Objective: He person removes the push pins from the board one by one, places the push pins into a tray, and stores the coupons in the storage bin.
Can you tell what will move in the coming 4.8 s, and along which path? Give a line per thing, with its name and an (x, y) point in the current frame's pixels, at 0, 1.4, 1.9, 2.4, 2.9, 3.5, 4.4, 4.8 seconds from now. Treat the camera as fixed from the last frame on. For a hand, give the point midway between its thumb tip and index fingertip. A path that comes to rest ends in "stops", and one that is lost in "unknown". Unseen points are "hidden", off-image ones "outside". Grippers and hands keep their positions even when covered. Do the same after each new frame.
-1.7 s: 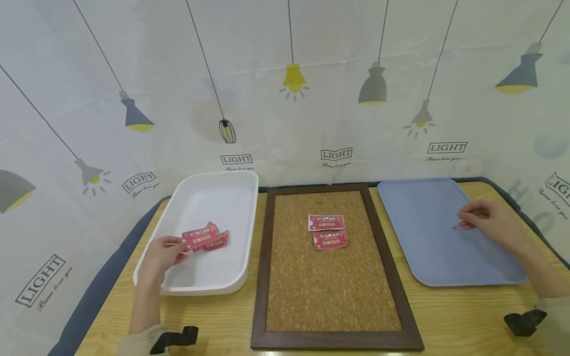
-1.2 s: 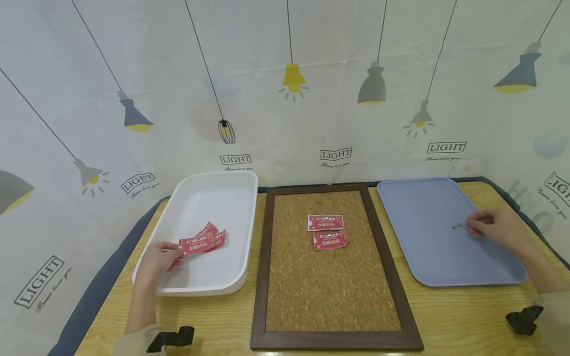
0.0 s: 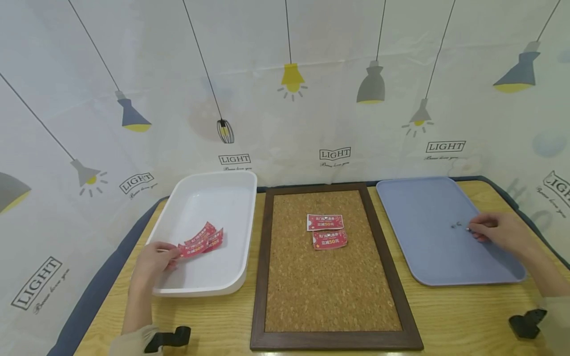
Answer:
left hand: (182, 247) (204, 222) (238, 219) (270, 222) (295, 227) (311, 231) stops
right hand: (461, 222) (440, 205) (414, 204) (382, 206) (356, 213) (330, 222) (327, 229) (327, 229)

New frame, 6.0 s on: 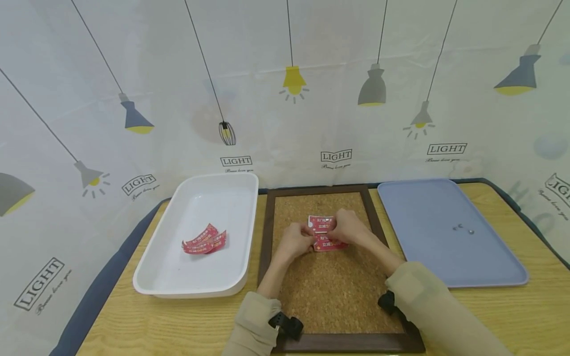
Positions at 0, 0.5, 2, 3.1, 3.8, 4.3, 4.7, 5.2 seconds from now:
red coupon: (329, 242) (328, 241) (281, 220) (231, 224) (215, 243) (212, 249) (212, 252) (217, 259)
silver push pin: (328, 235) (328, 235) (373, 206) (443, 211) (451, 220) stops
left hand: (314, 236) (314, 236) (266, 217) (219, 225) (204, 241) (203, 246) stops
right hand: (329, 234) (329, 234) (369, 205) (434, 209) (445, 217) (448, 220) (449, 216) (448, 214)

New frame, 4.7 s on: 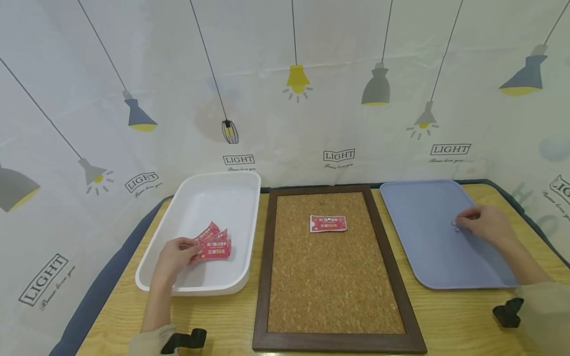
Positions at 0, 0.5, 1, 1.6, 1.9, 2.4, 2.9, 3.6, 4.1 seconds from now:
left hand: (204, 243) (206, 244) (206, 232) (235, 221) (254, 218) (285, 215) (301, 219) (308, 218) (311, 218)
right hand: (452, 217) (451, 215) (449, 211) (426, 205) (411, 204) (381, 203) (354, 208) (333, 214) (330, 215)

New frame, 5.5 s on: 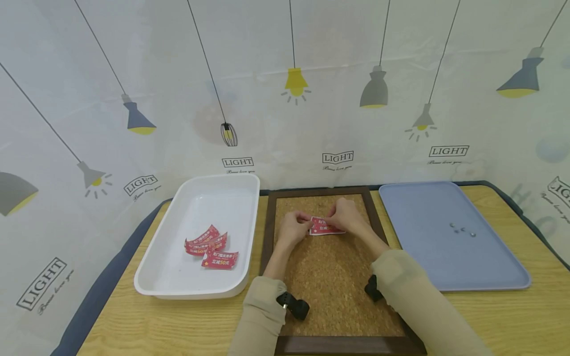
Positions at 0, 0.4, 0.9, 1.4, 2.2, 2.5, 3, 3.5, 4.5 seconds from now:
red coupon with white border: (326, 226) (326, 226) (323, 225) (320, 218) (297, 208) (278, 208) (247, 216) (226, 232) (212, 257)
silver push pin: (327, 221) (327, 220) (331, 217) (344, 205) (369, 203) (387, 205) (415, 207) (441, 211) (467, 232)
left hand: (311, 219) (311, 219) (307, 219) (303, 213) (279, 205) (260, 206) (233, 215) (213, 229) (200, 251)
right hand: (326, 219) (327, 218) (329, 214) (341, 205) (366, 202) (382, 204) (410, 206) (435, 210) (459, 228)

